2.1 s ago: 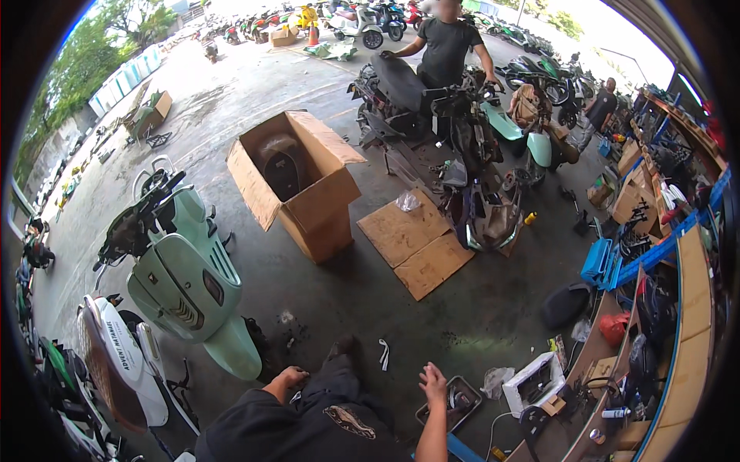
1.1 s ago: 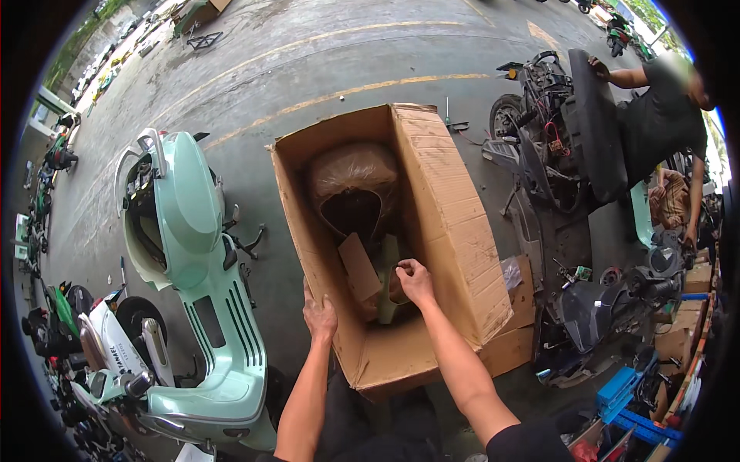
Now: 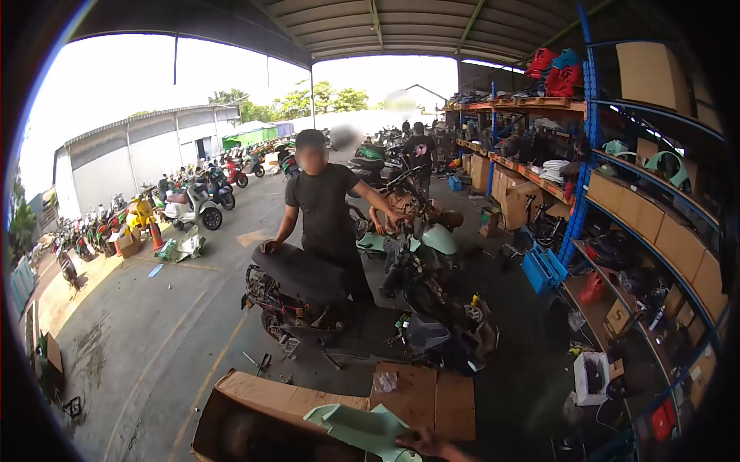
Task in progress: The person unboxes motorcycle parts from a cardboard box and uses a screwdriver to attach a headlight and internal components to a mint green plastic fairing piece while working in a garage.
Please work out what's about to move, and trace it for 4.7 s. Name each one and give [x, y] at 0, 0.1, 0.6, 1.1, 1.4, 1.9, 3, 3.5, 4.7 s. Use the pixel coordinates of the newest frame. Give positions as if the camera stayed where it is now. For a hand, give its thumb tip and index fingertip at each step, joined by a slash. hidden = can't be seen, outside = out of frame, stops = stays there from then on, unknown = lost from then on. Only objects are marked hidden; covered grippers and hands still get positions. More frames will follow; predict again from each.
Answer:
mint green plastic fairing: [364, 430] [436, 430] [507, 438] [560, 437] [554, 419] [605, 431] [596, 419] [583, 387] [478, 452]
left hand: [350, 450]/[332, 447] [386, 438]/[369, 432] [568, 438]/[562, 430] outside/[511, 459] [533, 420]/[522, 418] unknown
right hand: [397, 442]/[398, 439] [457, 442]/[458, 437] outside [571, 451]/[575, 441] [575, 430]/[576, 415] [569, 457]/[578, 444] [588, 445]/[599, 434] [602, 394]/[596, 380] outside

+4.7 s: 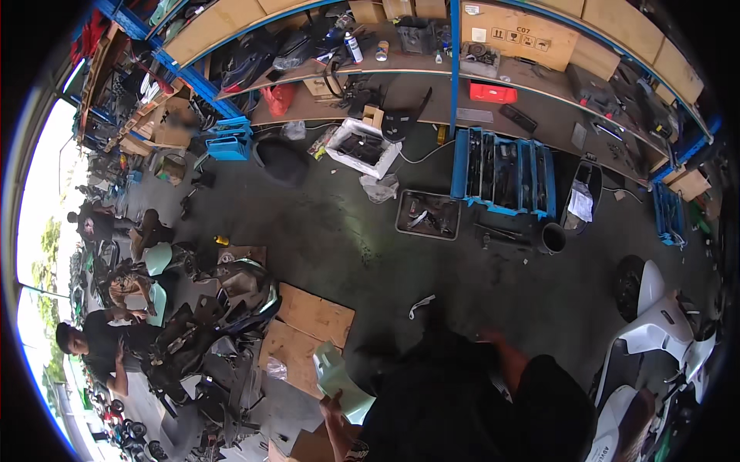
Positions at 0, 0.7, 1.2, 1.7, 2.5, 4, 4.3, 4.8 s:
mint green plastic fairing: [340, 383] [342, 279] [432, 258] [409, 277] [425, 333] [406, 261] [399, 255] [398, 264]
cordless impact driver: [432, 217] [432, 217] [432, 217] [432, 217] [432, 217] [482, 224] [500, 232] [482, 233]
left hand: [338, 391]/[333, 392] [334, 293]/[338, 283] [433, 260]/[434, 259] [412, 283]/[412, 274] [407, 348]/[407, 333] [391, 265]/[385, 260] [394, 260]/[390, 253] [396, 267]/[390, 263]
right hand: [472, 333]/[470, 334] [379, 292]/[383, 273] [462, 259]/[456, 253] [535, 256]/[538, 260] [436, 229]/[437, 230] [488, 234]/[491, 232] [506, 242]/[509, 241] [418, 220]/[412, 217]

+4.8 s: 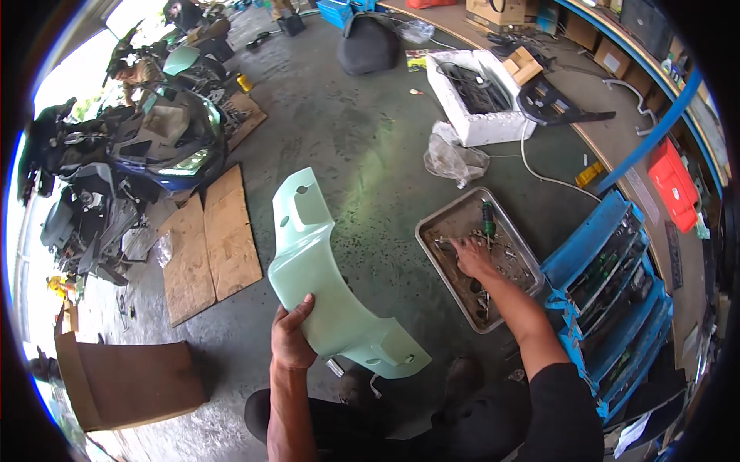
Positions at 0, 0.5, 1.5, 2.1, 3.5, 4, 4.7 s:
mint green plastic fairing: [326, 295] [352, 256] [361, 254] [364, 258] [337, 237] [306, 243] [330, 271]
silver curved headlight trim: [451, 244] [468, 227] [401, 251] [403, 251] [383, 234] [346, 220] [357, 275]
left hand: [310, 297]/[318, 276] [344, 266]/[352, 248] [356, 270]/[366, 261] [353, 266]/[366, 260] [348, 266]/[351, 255] [348, 262]/[344, 247] [272, 400]/[282, 339]
right hand: [461, 249]/[458, 237] [458, 221]/[455, 225] [396, 248]/[393, 237] [400, 247]/[395, 236] [391, 291]/[398, 245] [361, 299]/[360, 240] [404, 293]/[389, 282]

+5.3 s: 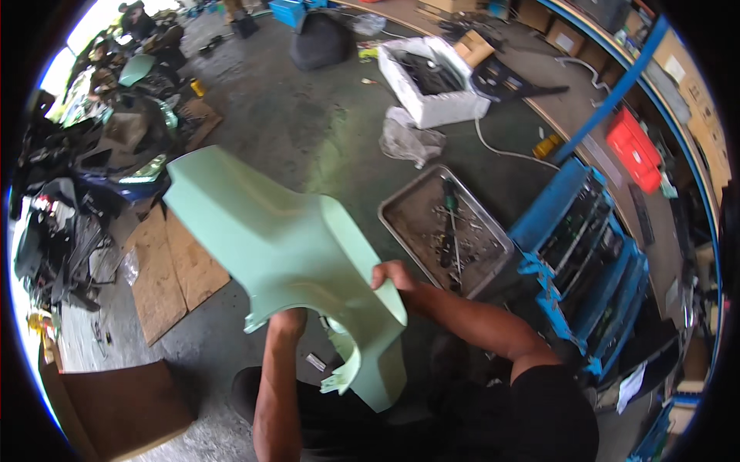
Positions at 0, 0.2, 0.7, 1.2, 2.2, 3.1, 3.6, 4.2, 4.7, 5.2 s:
mint green plastic fairing: [303, 263] [300, 284] [333, 271] [335, 267] [391, 277] [396, 274] [354, 279] [379, 278] [399, 278] [399, 279]
silver curved headlight trim: [328, 282] [329, 290] [334, 312] [334, 312] [355, 282] [360, 280] [332, 291] [344, 287] [359, 281] [359, 281]
left hand: [302, 276]/[308, 269] [298, 289]/[303, 281] [328, 281]/[330, 264] [331, 275]/[333, 268] [374, 284]/[364, 273] [378, 281]/[367, 276] [347, 278]/[342, 266] [360, 280]/[352, 269] [379, 284]/[366, 277] [380, 285]/[365, 279]
right hand: [370, 281]/[354, 289] [372, 270]/[360, 278] [466, 249]/[469, 244] [456, 246]/[457, 242] [357, 264]/[353, 257] [363, 257]/[359, 252] [441, 239]/[442, 235] [396, 241]/[397, 233] [366, 261]/[367, 257] [366, 264]/[367, 259]

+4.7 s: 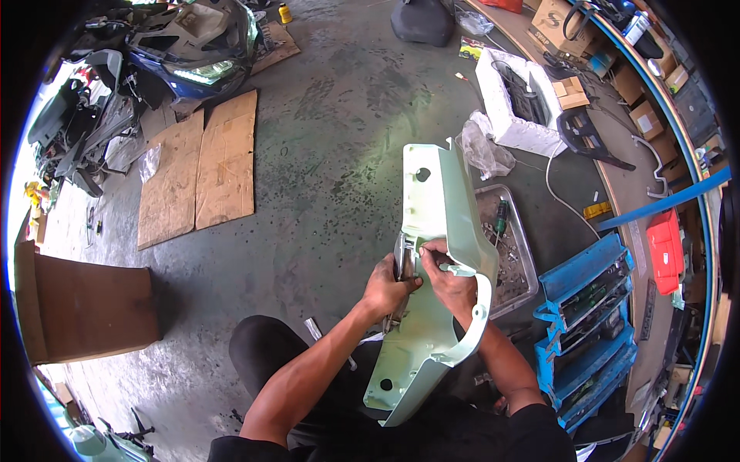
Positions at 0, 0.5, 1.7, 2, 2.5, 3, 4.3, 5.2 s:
mint green plastic fairing: [442, 280] [440, 281] [435, 282] [442, 281] [408, 277] [433, 286] [439, 284] [432, 286]
silver curved headlight trim: [401, 268] [401, 267] [402, 271] [402, 271] [380, 305] [399, 274] stops
left hand: [421, 279]/[408, 265] [421, 279]/[405, 267] [418, 283]/[411, 266] [418, 283]/[410, 266] [398, 285]/[401, 273] [420, 284]/[410, 268] stops
right hand: [425, 253]/[427, 249] [423, 256]/[426, 251] [430, 261]/[430, 256] [424, 263]/[423, 259] [413, 263]/[412, 259] [420, 264]/[418, 263] [419, 262]/[420, 255] [422, 264]/[423, 258]

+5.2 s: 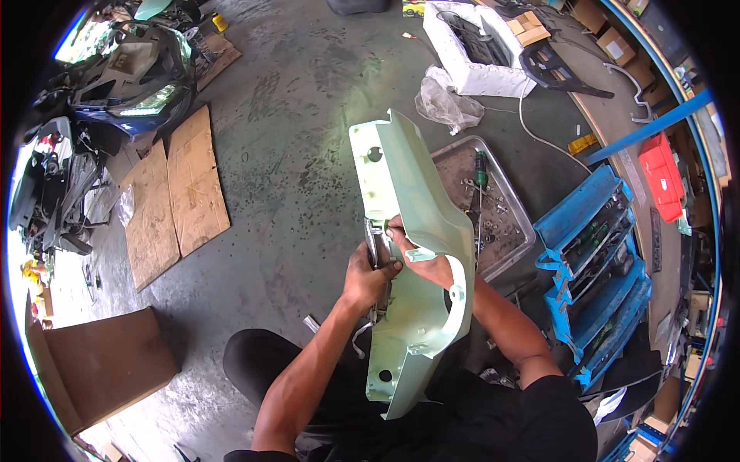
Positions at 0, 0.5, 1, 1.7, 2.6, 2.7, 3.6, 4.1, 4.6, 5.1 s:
mint green plastic fairing: [416, 260] [420, 258] [416, 257] [406, 260] [385, 241] [383, 238] [393, 230] [388, 232] stops
silver curved headlight trim: [377, 256] [376, 254] [376, 253] [371, 256] [352, 246] [350, 243] [352, 239] stops
left hand: [400, 262]/[388, 247] [397, 264]/[386, 246] [399, 260]/[386, 247] [391, 262]/[384, 246] [375, 240]/[363, 231] [373, 242]/[362, 232] stops
right hand: [399, 240]/[398, 234] [397, 240]/[396, 234] [396, 239]/[397, 232] [386, 243]/[385, 233] [498, 220]/[501, 220] [493, 208]/[497, 208] [384, 298]/[378, 291] stops

